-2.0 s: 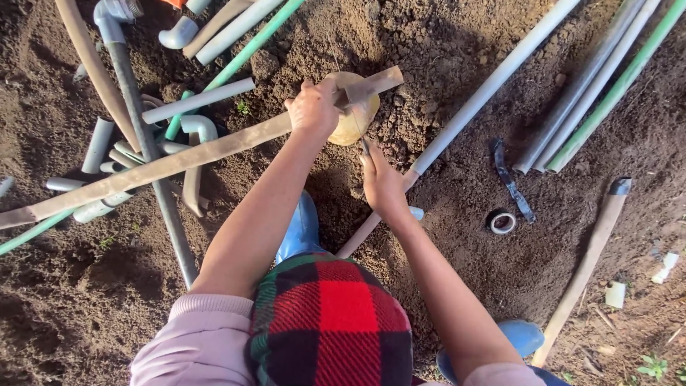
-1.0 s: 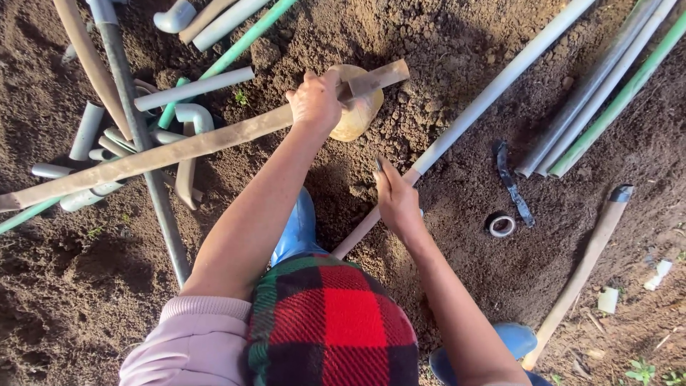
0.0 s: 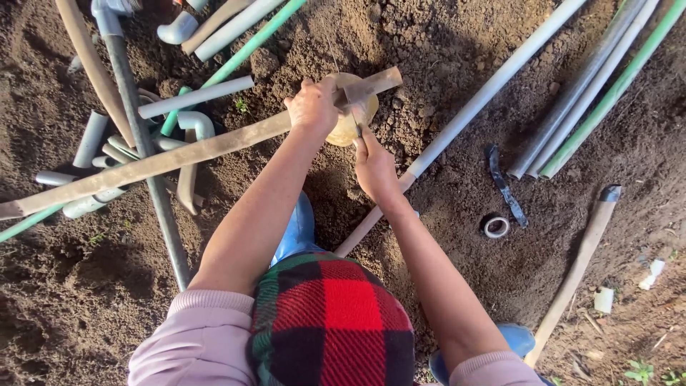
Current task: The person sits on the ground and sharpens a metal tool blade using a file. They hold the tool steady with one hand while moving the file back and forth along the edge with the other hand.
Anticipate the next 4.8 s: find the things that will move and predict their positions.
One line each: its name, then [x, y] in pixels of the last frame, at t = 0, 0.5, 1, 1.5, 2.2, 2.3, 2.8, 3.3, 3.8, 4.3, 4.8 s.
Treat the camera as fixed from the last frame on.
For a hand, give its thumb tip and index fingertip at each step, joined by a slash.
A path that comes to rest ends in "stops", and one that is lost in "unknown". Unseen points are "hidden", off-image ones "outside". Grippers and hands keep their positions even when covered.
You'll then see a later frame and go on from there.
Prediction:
thin saw blade with dark handle: [350, 102] [362, 132] [388, 85] [393, 35] [345, 52] [349, 68] [347, 98] [344, 81] [346, 84] [332, 61] [328, 46]
long flat brown hose: [204, 151] [207, 149] [205, 149] [214, 126] [208, 104] [206, 108] [205, 115] [201, 120] [195, 124] stops
round wooden block: [348, 110] [348, 110] [345, 107] [349, 82] [328, 76] stops
left hand: [334, 109]/[336, 94] [335, 115]/[335, 90] [331, 125]/[324, 83] [331, 105]/[321, 56] [298, 74]/[307, 45] [307, 73]/[307, 48] [309, 89]/[315, 60] [312, 79]/[320, 61] [319, 84]/[321, 68] stops
right hand: [361, 140]/[363, 128] [374, 182]/[375, 166] [364, 154]/[368, 143] [346, 112]/[367, 95] [339, 117]/[356, 97] [356, 133]/[368, 112] [365, 153]/[367, 134] [365, 136]/[362, 122] [368, 147]/[367, 133] [357, 127]/[355, 110] [351, 108]/[349, 89]

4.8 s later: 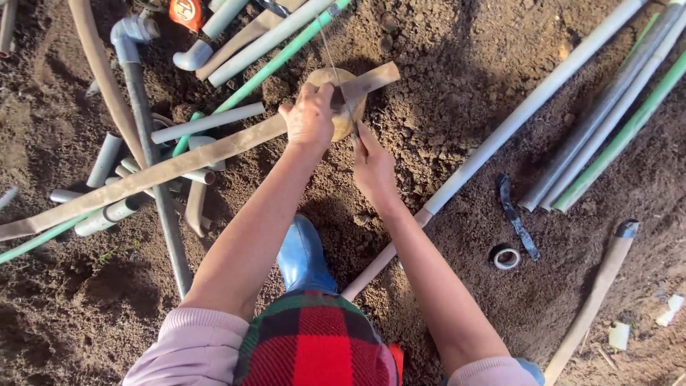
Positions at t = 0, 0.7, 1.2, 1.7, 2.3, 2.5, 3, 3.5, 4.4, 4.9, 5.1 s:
thin saw blade with dark handle: [338, 84] [344, 102] [352, 122] [356, 133] [342, 91] [335, 75] [355, 134] [352, 115] [344, 97] [351, 105] [356, 130]
long flat brown hose: [202, 157] [198, 157] [199, 157] [198, 160] [205, 157] [201, 156] [203, 158] [205, 154] [188, 161] stops
right hand: [360, 144]/[358, 124] [365, 159]/[363, 140] [371, 180]/[372, 160] [373, 195]/[373, 175] [362, 151]/[360, 130] [356, 138]/[356, 116] [371, 196]/[373, 169] [368, 171]/[372, 148] [368, 161]/[367, 142] [368, 176]/[368, 155] [372, 193]/[376, 173]

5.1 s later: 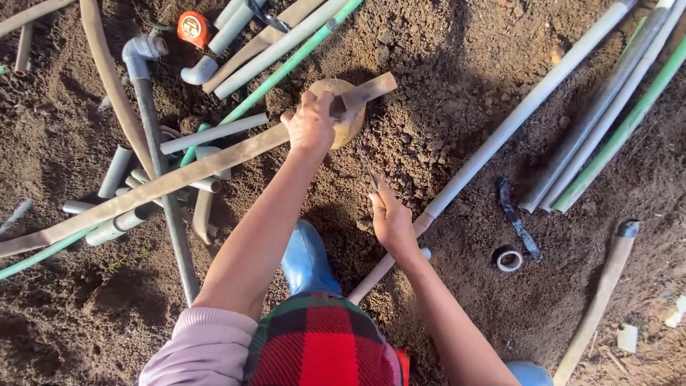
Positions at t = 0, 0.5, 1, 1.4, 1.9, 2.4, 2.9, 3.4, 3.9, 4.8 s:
thin saw blade with dark handle: [356, 134] [344, 101] [351, 127] [351, 128] [342, 97] [350, 132] [356, 135] [341, 94] [342, 105] [343, 105]
left hand: [330, 123]/[331, 107] [330, 122]/[331, 105] [329, 122]/[330, 107] [330, 123]/[330, 105] [315, 127]/[332, 99] [314, 123]/[331, 100] [318, 118]/[331, 103] [318, 122]/[332, 103] [317, 125]/[330, 101] [322, 121]/[331, 101]
right hand: [373, 194]/[376, 175] [370, 155]/[368, 138] [372, 188]/[374, 169] [375, 183]/[371, 171] [360, 157]/[361, 141] [364, 190]/[366, 175] [378, 189]/[377, 170] [359, 151]/[359, 132] [362, 158]/[363, 143] [365, 162]/[364, 150]

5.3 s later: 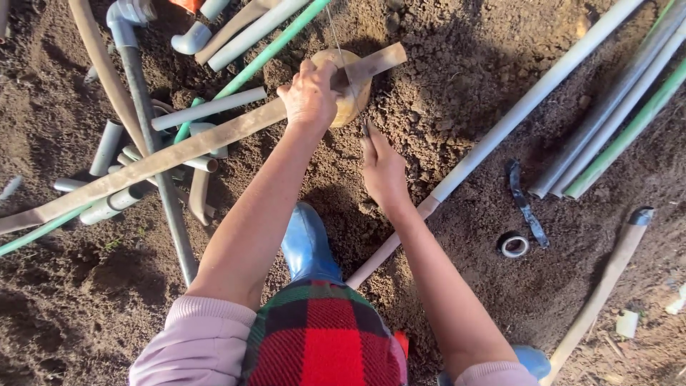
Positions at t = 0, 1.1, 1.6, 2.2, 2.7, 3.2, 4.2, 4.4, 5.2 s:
thin saw blade with dark handle: [347, 75] [349, 99] [353, 109] [344, 74] [343, 72] [354, 101] [357, 117] [356, 108] [360, 117]
right hand: [365, 143]/[369, 125] [370, 169]/[371, 152] [377, 172]/[377, 156] [363, 140]/[364, 122] [364, 128]/[363, 114] [370, 163]/[372, 147] [375, 175]/[377, 157] [372, 169]/[375, 153] [375, 179]/[377, 161]

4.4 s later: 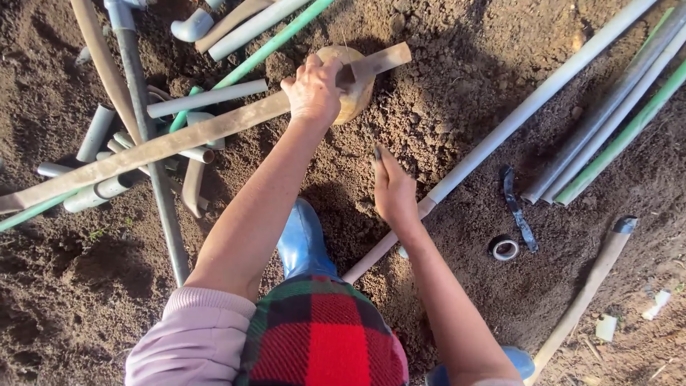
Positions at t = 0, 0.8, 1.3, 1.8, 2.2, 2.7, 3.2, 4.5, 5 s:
thin saw blade with dark handle: [361, 105] [365, 114] [360, 86] [348, 65] [338, 69] [347, 97] [358, 111] [345, 74] [345, 75]
left hand: [329, 93]/[340, 67] [332, 92]/[341, 71] [328, 92]/[340, 64] [325, 96]/[336, 77] [314, 107]/[327, 79] [318, 93]/[323, 78] [320, 94]/[327, 74] [329, 114]/[329, 71] [333, 118]/[330, 70]
right hand: [375, 167]/[378, 151] [377, 177]/[379, 159] [383, 150]/[381, 135] [362, 131]/[362, 115] [358, 141]/[361, 121] [364, 170]/[366, 153] [374, 175]/[378, 155] [359, 143]/[367, 125] [363, 141]/[369, 125]

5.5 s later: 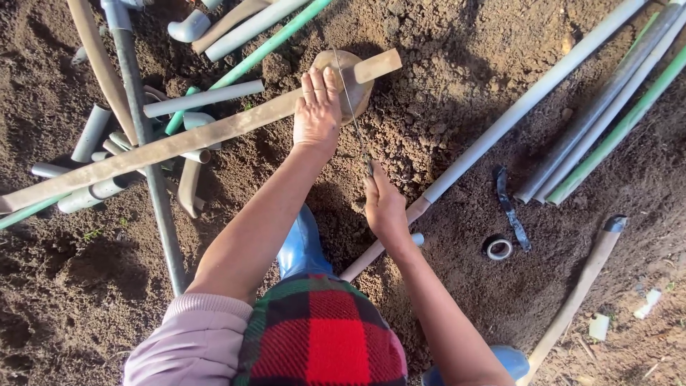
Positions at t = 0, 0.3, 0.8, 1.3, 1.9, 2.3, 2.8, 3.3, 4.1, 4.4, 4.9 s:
thin saw blade with dark handle: [353, 116] [342, 78] [346, 97] [347, 108] [348, 110] [354, 119] [338, 70] [345, 94] [346, 99] [337, 67] [350, 111]
right hand: [369, 182]/[372, 163] [357, 148]/[363, 129] [364, 174]/[368, 152] [356, 173]/[361, 152] [366, 177]/[371, 150] [374, 188]/[377, 164] [356, 136]/[358, 114] [359, 161]/[365, 138] [360, 160]/[365, 139] [351, 132]/[357, 108] [361, 183]/[368, 157]

